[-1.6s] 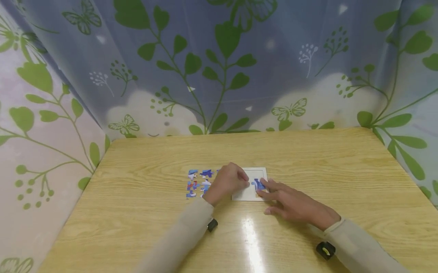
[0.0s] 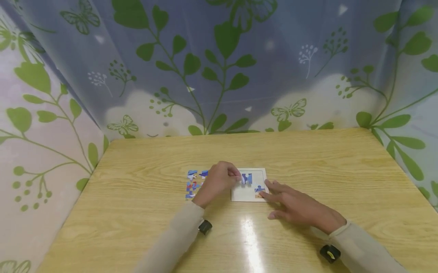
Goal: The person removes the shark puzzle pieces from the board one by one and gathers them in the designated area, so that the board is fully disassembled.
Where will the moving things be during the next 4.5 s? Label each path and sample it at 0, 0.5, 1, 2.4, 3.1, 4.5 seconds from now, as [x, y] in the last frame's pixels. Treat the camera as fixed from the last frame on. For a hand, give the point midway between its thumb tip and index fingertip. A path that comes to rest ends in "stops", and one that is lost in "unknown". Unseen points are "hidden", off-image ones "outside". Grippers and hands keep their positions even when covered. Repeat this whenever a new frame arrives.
blue and white shark puzzle piece: [246, 180] [223, 180] [221, 185] stops
blue and orange puzzle piece: [259, 192] [259, 192] [259, 192] [260, 192] [259, 191] [220, 200]
left hand: [239, 177] [216, 179] [215, 183] [255, 188] [254, 187] [218, 193]

